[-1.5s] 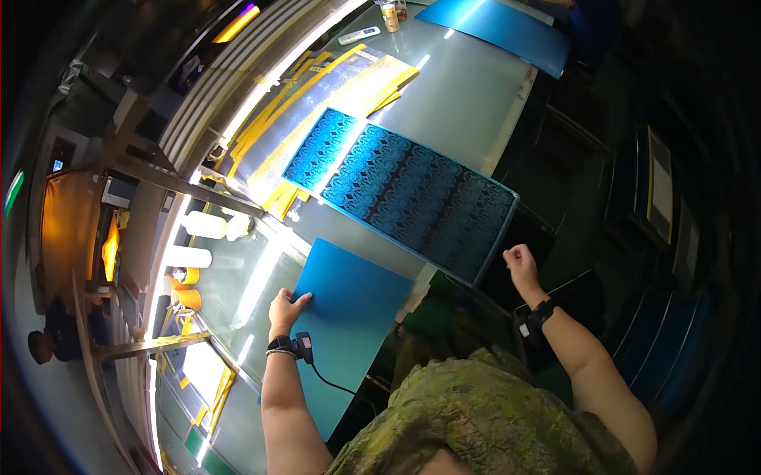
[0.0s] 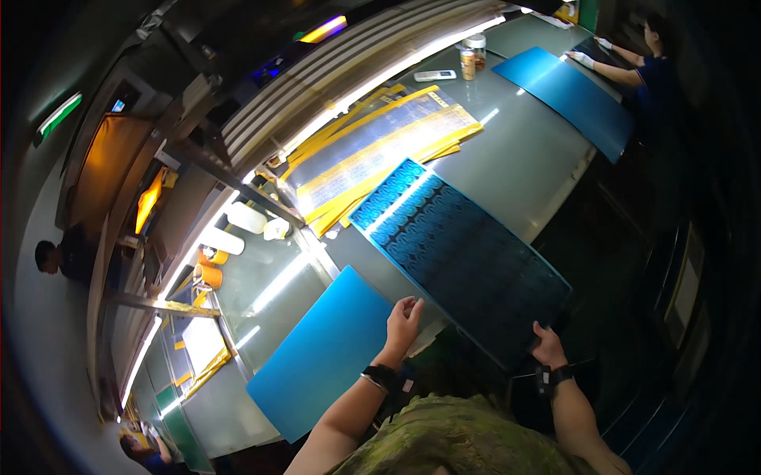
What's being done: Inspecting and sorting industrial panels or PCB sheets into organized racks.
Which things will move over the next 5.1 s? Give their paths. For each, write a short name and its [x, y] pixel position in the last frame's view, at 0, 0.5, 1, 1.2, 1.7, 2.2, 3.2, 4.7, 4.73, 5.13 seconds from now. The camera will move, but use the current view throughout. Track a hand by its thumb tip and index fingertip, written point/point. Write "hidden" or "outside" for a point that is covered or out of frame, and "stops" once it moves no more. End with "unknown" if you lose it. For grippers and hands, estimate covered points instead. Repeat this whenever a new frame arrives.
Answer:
black patterned transparent film: [458, 259] [463, 271] [469, 220] [498, 238] [453, 250] [431, 248] [414, 262] [468, 241] [467, 243] [356, 303]
glossy blue panel: [458, 259] [465, 270] [469, 219] [499, 237] [454, 248] [432, 247] [414, 260] [424, 215] stops
left hand: [425, 305]/[418, 297] [434, 295]/[447, 296] [422, 251]/[431, 248] [449, 237]/[452, 234] [455, 320]/[453, 317] [422, 279]/[428, 282] [388, 274]/[390, 277] [366, 276]/[388, 272] [359, 278]/[383, 271] [285, 347]/[290, 340]
right hand: [537, 321]/[527, 317] [547, 342]/[538, 335] [590, 305]/[586, 295] [584, 272]/[569, 257] [537, 293]/[528, 289] [444, 333]/[435, 331] [459, 381]/[460, 377] [573, 304]/[569, 306] [574, 306]/[571, 306] [509, 308]/[507, 288]

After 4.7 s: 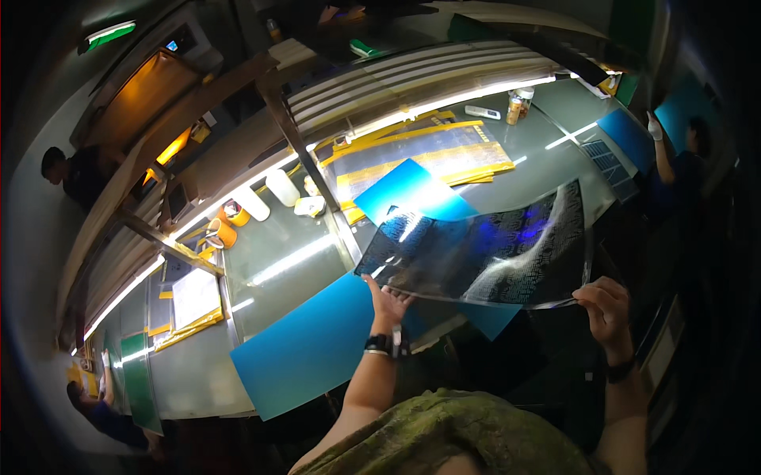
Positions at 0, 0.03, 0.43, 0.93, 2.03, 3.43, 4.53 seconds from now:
black patterned transparent film: [487, 255] [486, 257] [371, 293] [327, 338] [324, 347] [321, 348] [318, 348]
left hand: [383, 272]/[400, 275] [376, 272]/[397, 273] [291, 321]/[297, 315] [261, 420]/[262, 423] [253, 428]/[255, 430] [267, 421]/[275, 424] [249, 359]/[232, 352]
right hand: [580, 302]/[578, 300] [580, 306]/[578, 303] [512, 321]/[512, 304] [429, 319]/[434, 317] [430, 324]/[437, 321] [418, 309]/[403, 294] [391, 272]/[382, 257]

